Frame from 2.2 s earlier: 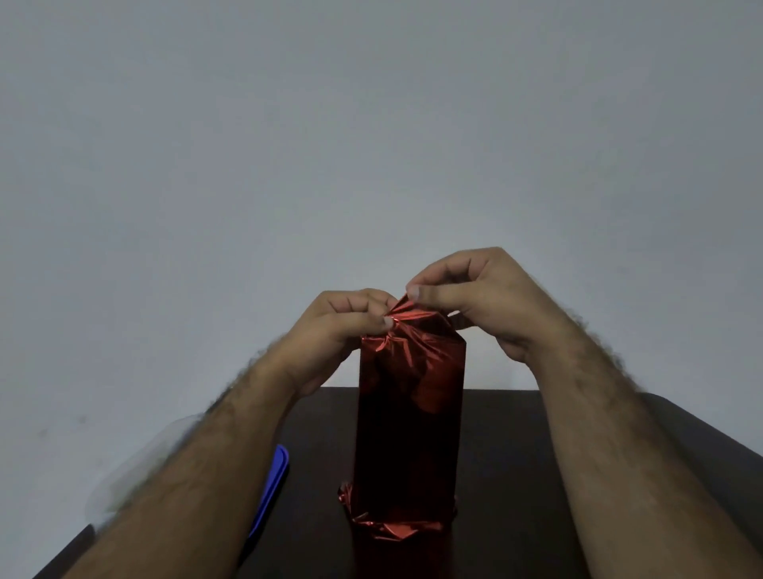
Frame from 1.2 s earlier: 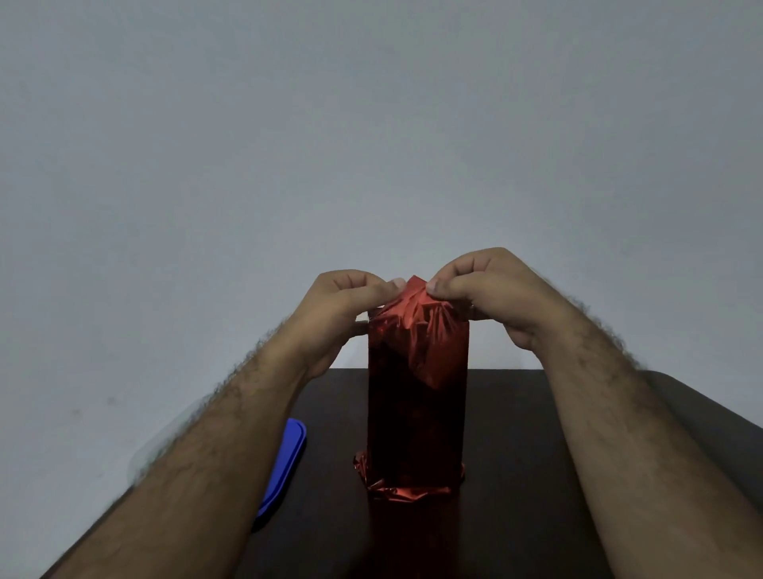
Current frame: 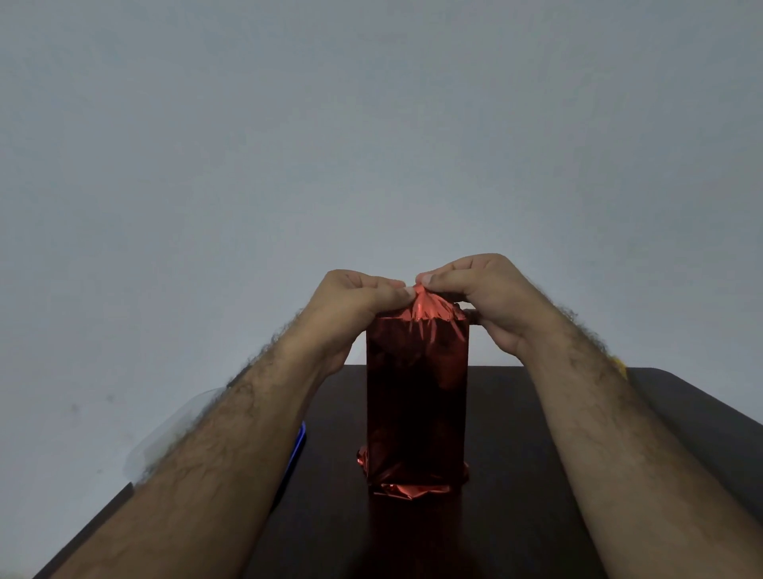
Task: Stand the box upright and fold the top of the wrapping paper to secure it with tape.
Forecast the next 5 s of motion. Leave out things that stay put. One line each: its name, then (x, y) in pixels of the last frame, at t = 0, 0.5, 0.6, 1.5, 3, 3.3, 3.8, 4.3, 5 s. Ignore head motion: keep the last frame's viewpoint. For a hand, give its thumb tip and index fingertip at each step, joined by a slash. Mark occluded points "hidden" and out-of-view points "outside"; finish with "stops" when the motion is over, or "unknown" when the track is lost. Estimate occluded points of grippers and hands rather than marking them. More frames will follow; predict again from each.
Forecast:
box wrapped in red foil paper: (416, 400) (422, 399) (424, 400) (423, 403) (447, 394) stops
left hand: (409, 298)/(409, 306) (411, 301)/(415, 309) (408, 299)/(413, 307) (411, 308)/(413, 299) (443, 305)/(446, 306) (441, 305)/(451, 307) (439, 304)/(447, 306) (439, 302)/(445, 304) (445, 297)/(454, 302)
right hand: (423, 282)/(423, 287) (424, 282)/(427, 286) (422, 276)/(428, 289) (428, 307)/(431, 300) (459, 301)/(465, 292) (476, 311)/(467, 298) (476, 306)/(464, 293) (484, 325)/(465, 297) (468, 293)/(470, 294)

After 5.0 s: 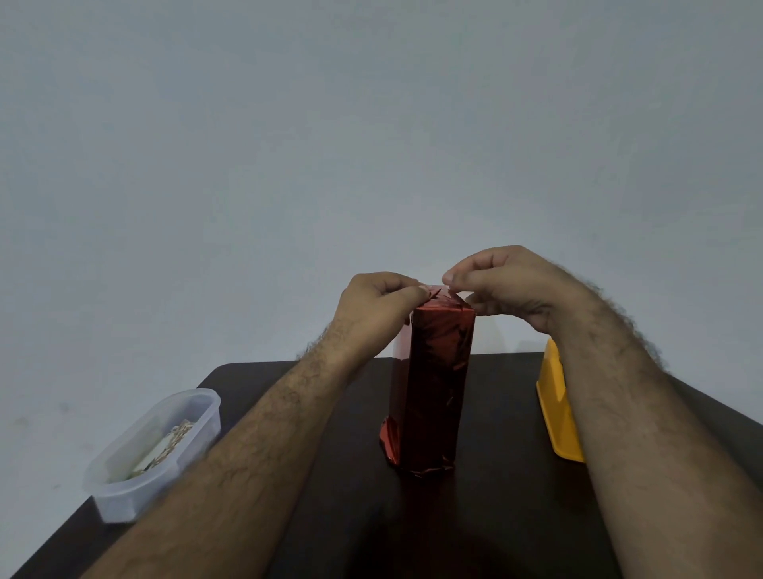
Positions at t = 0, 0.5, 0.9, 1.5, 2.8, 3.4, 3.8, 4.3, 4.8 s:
left hand: (423, 287)/(431, 291) (411, 280)/(421, 290) (414, 273)/(417, 301) (414, 289)/(436, 295) (421, 289)/(420, 297) (430, 278)/(430, 287) (431, 280)/(427, 292) (427, 286)/(426, 298) (426, 288)/(426, 301)
right hand: (446, 282)/(447, 283) (417, 291)/(422, 288) (420, 292)/(424, 290) (428, 293)/(426, 288) (472, 273)/(454, 271) (604, 391)/(614, 394) (592, 383)/(591, 384) (574, 391)/(593, 384) (583, 418)/(609, 416)

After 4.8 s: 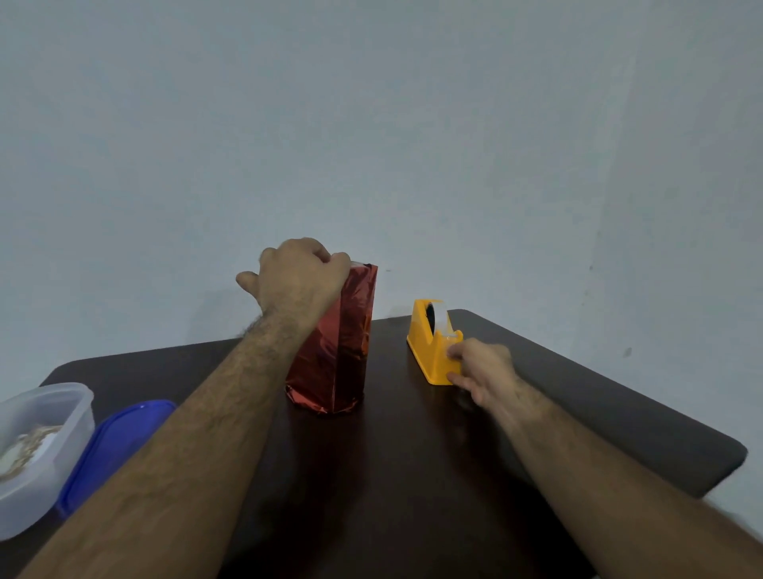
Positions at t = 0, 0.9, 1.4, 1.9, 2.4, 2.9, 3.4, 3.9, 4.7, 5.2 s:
box wrapped in red foil paper: (336, 340) (334, 334) (333, 334) (336, 334) (335, 333) (335, 336) (352, 329) (339, 257) (330, 323) (320, 325)
piece of clear tape: (454, 341) (342, 247) (341, 259) (342, 263) hidden hidden hidden hidden hidden hidden
left hand: (332, 255)/(331, 268) (326, 249)/(329, 251) (325, 251)/(329, 249) (325, 249)/(332, 248) (325, 250)/(328, 255) (323, 249)/(329, 259) (334, 268)/(319, 245) (336, 255)/(336, 287) (318, 342)/(315, 307) (324, 330)/(300, 276)
right hand: (447, 352)/(461, 349) (348, 239)/(346, 239) (355, 264)/(354, 260) (346, 259)/(356, 254) (379, 260)/(390, 267) (372, 254)/(370, 258) (349, 264)/(374, 273) (379, 272)/(414, 266) (336, 272)/(350, 231) (305, 227)/(319, 231)

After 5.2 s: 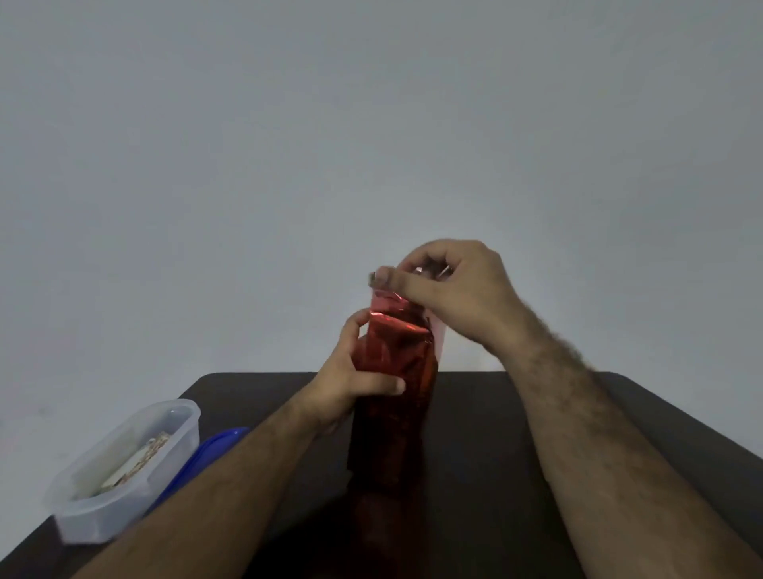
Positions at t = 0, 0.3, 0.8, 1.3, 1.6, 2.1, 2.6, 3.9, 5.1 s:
box wrapped in red foil paper: (395, 386) (408, 391) (429, 385) (440, 390) (429, 383) (431, 381) (439, 384) (424, 381) (445, 366)
yellow tape dispenser: (550, 434) (550, 434) (550, 434) (550, 434) (550, 434) (550, 434) (550, 434) (550, 434) (576, 431)
left hand: (404, 390)/(388, 321) (392, 379)/(417, 349) (413, 363)/(403, 321) (422, 368)/(409, 325) (408, 359)/(404, 322) (408, 362)/(413, 324) (424, 361)/(409, 318) (409, 354)/(380, 310) (460, 354)/(420, 282)
right hand: (377, 274)/(399, 277) (392, 314)/(432, 313) (395, 283)/(408, 283) (390, 281)/(395, 252) (452, 230)/(441, 243) (491, 211)/(485, 269) (480, 270)/(493, 257) (498, 265)/(471, 288) (550, 445)/(584, 392)

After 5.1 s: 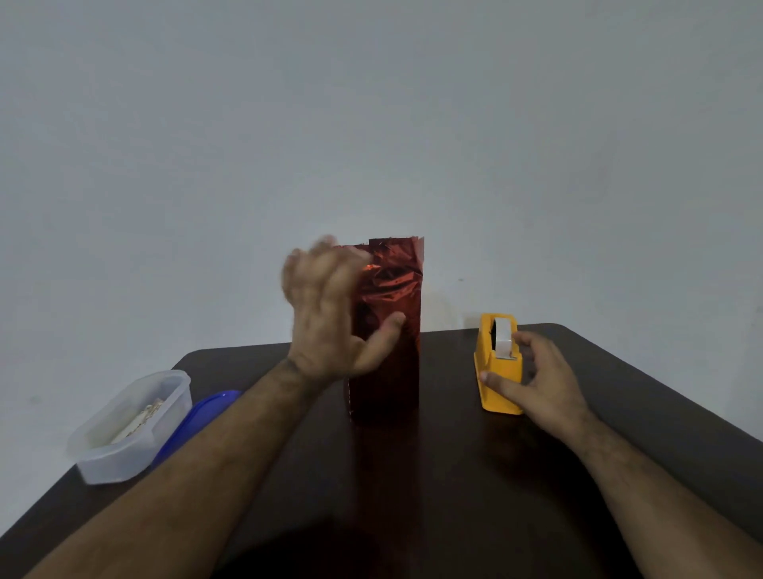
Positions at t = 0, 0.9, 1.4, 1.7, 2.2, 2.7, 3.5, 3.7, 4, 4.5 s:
yellow tape dispenser: (498, 364) (537, 369) (545, 372) (549, 374) (540, 372) (547, 373) (517, 321) stops
piece of clear tape: hidden hidden hidden hidden (504, 368) (485, 309) (423, 255) (407, 240) (383, 218) (364, 256)
left hand: (396, 308)/(359, 253) (497, 358)/(493, 355) (497, 347)/(498, 341) (496, 361)/(497, 355) (493, 383)/(486, 382) (475, 306)/(478, 310) (315, 274)/(300, 252) (302, 242)/(306, 239) (380, 209)/(380, 209) (360, 246)/(358, 247)
right hand: (481, 378)/(512, 336) (483, 387)/(511, 358) (483, 387)/(511, 369) (485, 387)/(512, 372) (492, 402)/(510, 365) (504, 357)/(516, 324) (390, 275)/(381, 273) (378, 280)/(380, 272) (365, 285)/(370, 270) (356, 307)/(366, 270)

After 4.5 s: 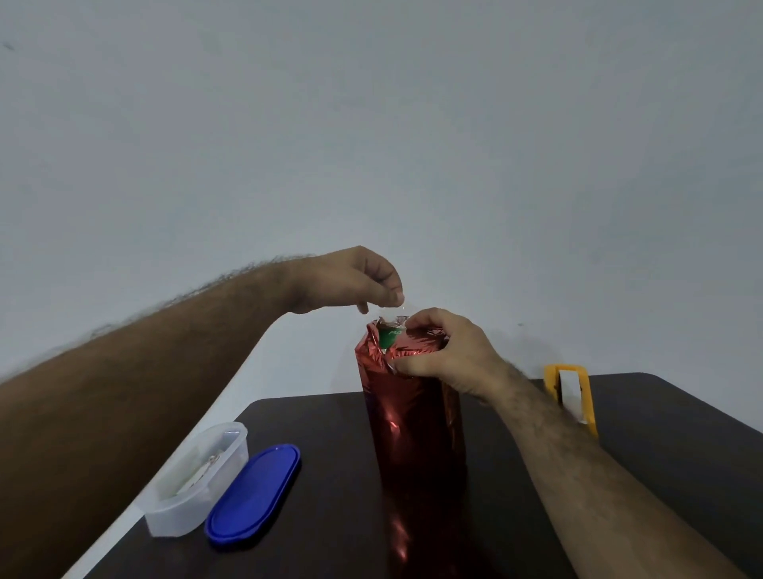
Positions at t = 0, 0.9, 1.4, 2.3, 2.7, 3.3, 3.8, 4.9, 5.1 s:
piece of clear tape: (401, 312) (409, 338) (402, 337) hidden hidden hidden hidden hidden hidden
left hand: (396, 302)/(395, 303) (415, 336)/(411, 330) (400, 339)/(388, 307) (391, 351)/(355, 312) (381, 336)/(349, 303) (359, 305)/(360, 303) (402, 302)/(369, 325) (423, 250)/(413, 296) (447, 261)/(424, 286)
right hand: (393, 366)/(406, 325) (401, 372)/(411, 328) (399, 373)/(409, 325) (413, 313)/(413, 318) (428, 281)/(434, 273) (416, 307)/(416, 302) (462, 262)/(429, 282) (465, 261)/(426, 292) (485, 250)/(444, 282)

